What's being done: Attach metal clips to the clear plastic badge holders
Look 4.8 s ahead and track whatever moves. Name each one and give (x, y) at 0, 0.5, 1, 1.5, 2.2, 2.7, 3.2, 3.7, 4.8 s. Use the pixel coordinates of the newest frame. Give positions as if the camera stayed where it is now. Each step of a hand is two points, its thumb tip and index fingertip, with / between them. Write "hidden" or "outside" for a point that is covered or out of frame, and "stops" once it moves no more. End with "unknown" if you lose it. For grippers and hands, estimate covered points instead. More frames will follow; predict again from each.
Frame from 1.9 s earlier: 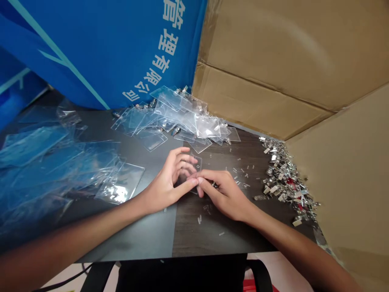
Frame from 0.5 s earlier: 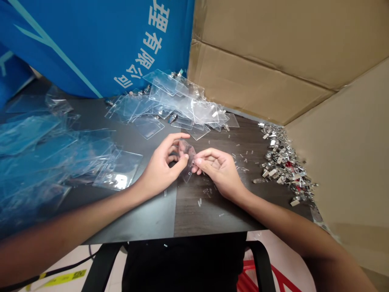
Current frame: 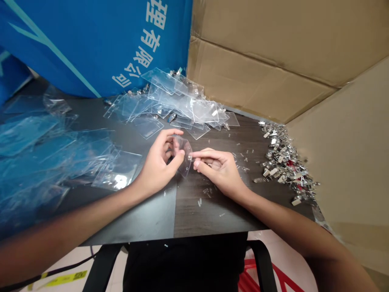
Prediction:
clear plastic badge holder: (184, 157) (183, 157) (182, 156) (181, 155) (186, 155) (176, 120) (165, 92) hidden hidden
clear plastic badge holder: (120, 170) (120, 170) (120, 170) (120, 170) (120, 170) (120, 170) (120, 170) (118, 172) (148, 154)
metal badge clip: (196, 159) (197, 159) (201, 160) (202, 161) (206, 152) hidden hidden hidden hidden
left hand: (188, 154)/(184, 135) (190, 156)/(187, 135) (194, 158)/(183, 136) (195, 158)/(180, 136) (185, 147)/(182, 141) (178, 104)/(167, 114) (145, 67)/(139, 74) (129, 174)/(136, 157) (163, 163)/(163, 144)
right hand: (190, 165)/(188, 159) (191, 167)/(188, 155) (193, 162)/(193, 158) (189, 167)/(193, 160) (201, 156)/(202, 154) (206, 142)/(202, 132) (212, 141)/(207, 138) (253, 150)/(256, 142) (260, 132)/(253, 125)

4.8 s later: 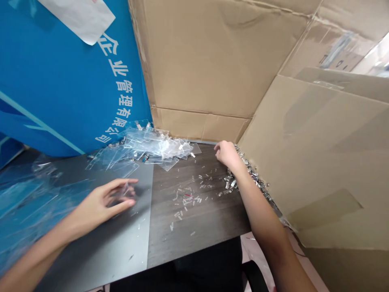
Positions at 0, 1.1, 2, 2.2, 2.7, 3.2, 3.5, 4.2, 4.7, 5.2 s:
clear plastic badge holder: (122, 193) (156, 181) (155, 187) (157, 187) (157, 193) (153, 189) (151, 189) (152, 192) (154, 193) (148, 191)
metal badge clip: hidden hidden hidden hidden (177, 192) (175, 183) (172, 183) (170, 183) (178, 185) (165, 187)
left hand: (136, 198)/(138, 182) (158, 177)/(153, 172) (159, 178)/(160, 172) (157, 177)/(160, 171) (168, 196)/(168, 180) (160, 188)/(163, 163) (163, 187)/(165, 172) (163, 188)/(163, 179) (164, 189)/(163, 180) (162, 186)/(159, 174)
right hand: (218, 156)/(213, 151) (168, 185)/(162, 188) (174, 180)/(170, 185) (174, 179)/(168, 188) (167, 188)/(159, 190) (169, 184)/(161, 181) (172, 181)/(160, 182) (167, 185)/(162, 183) (169, 187)/(163, 185) (159, 190)/(164, 187)

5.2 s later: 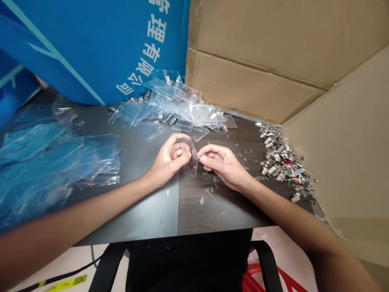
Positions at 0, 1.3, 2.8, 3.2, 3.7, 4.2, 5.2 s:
clear plastic badge holder: (188, 158) (187, 154) (189, 155) (190, 155) (190, 155) (168, 84) (179, 95)
metal badge clip: (202, 157) (204, 157) (208, 156) (210, 156) (215, 148) hidden hidden
left hand: (195, 155)/(190, 140) (192, 156)/(187, 136) (201, 158)/(184, 138) (201, 159)/(186, 139) (193, 147)/(189, 144) (167, 73)/(163, 65) (96, 152)/(94, 143)
right hand: (197, 159)/(198, 157) (195, 161)/(197, 155) (201, 158)/(199, 155) (201, 157)/(203, 155) (204, 150)/(204, 147) (245, 129)/(247, 126) (267, 134)/(262, 131)

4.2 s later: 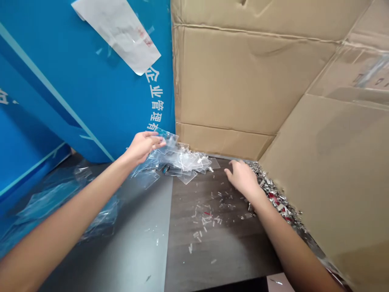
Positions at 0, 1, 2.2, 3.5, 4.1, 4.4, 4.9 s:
clear plastic badge holder: (165, 143) (174, 148) hidden hidden hidden hidden hidden
clear plastic badge holder: hidden (103, 205) (118, 177) (180, 191) (187, 200) (180, 199) (178, 196)
metal badge clip: hidden hidden (227, 174) (201, 198) (201, 199) (200, 200) (194, 195)
left hand: (163, 140)/(161, 135) (103, 204)/(102, 195) (114, 172)/(114, 173) (182, 194)/(187, 186) (190, 206)/(186, 198) (186, 204)/(179, 191) (185, 197)/(186, 179)
right hand: (227, 170)/(229, 167) (248, 172)/(245, 169) (229, 169)/(224, 167) (188, 200)/(193, 201) (193, 199)/(187, 205) (193, 203)/(189, 197) (191, 195)/(189, 192)

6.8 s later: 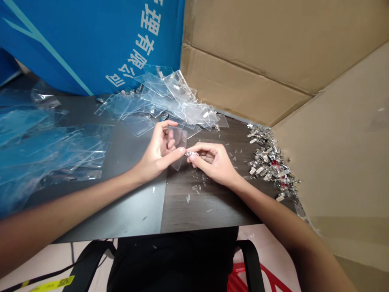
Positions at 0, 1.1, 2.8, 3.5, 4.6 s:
clear plastic badge holder: hidden hidden (83, 142) (93, 124) (189, 136)
left hand: (187, 149)/(178, 126) (187, 154)/(176, 126) (88, 141)/(83, 132) (83, 128)/(74, 123) (187, 147)/(183, 151)
right hand: (182, 161)/(185, 160) (188, 155)/(186, 159) (259, 139)/(255, 134) (263, 134)/(262, 131) (197, 138)/(196, 155)

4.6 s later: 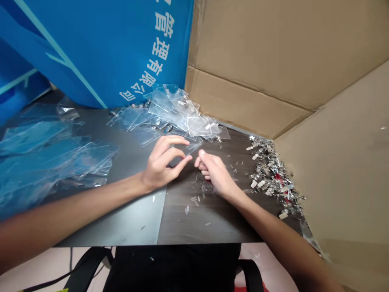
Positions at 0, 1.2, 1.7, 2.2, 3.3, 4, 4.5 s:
clear plastic badge holder: (190, 148) (183, 149) (184, 157) (187, 156) (186, 152) stops
metal badge clip: hidden (201, 157) (203, 166) (199, 164) (195, 161) stops
left hand: (188, 158)/(184, 163) (185, 156)/(178, 149) (188, 157)/(181, 145) (190, 157)/(180, 145) (192, 160)/(179, 140) (194, 157)/(175, 138) (193, 157)/(177, 142)
right hand: (197, 150)/(197, 167) (193, 159)/(197, 159) (191, 166)/(192, 162) (193, 159)/(196, 157) (190, 163)/(190, 154) (191, 160)/(194, 152) (190, 163)/(194, 154)

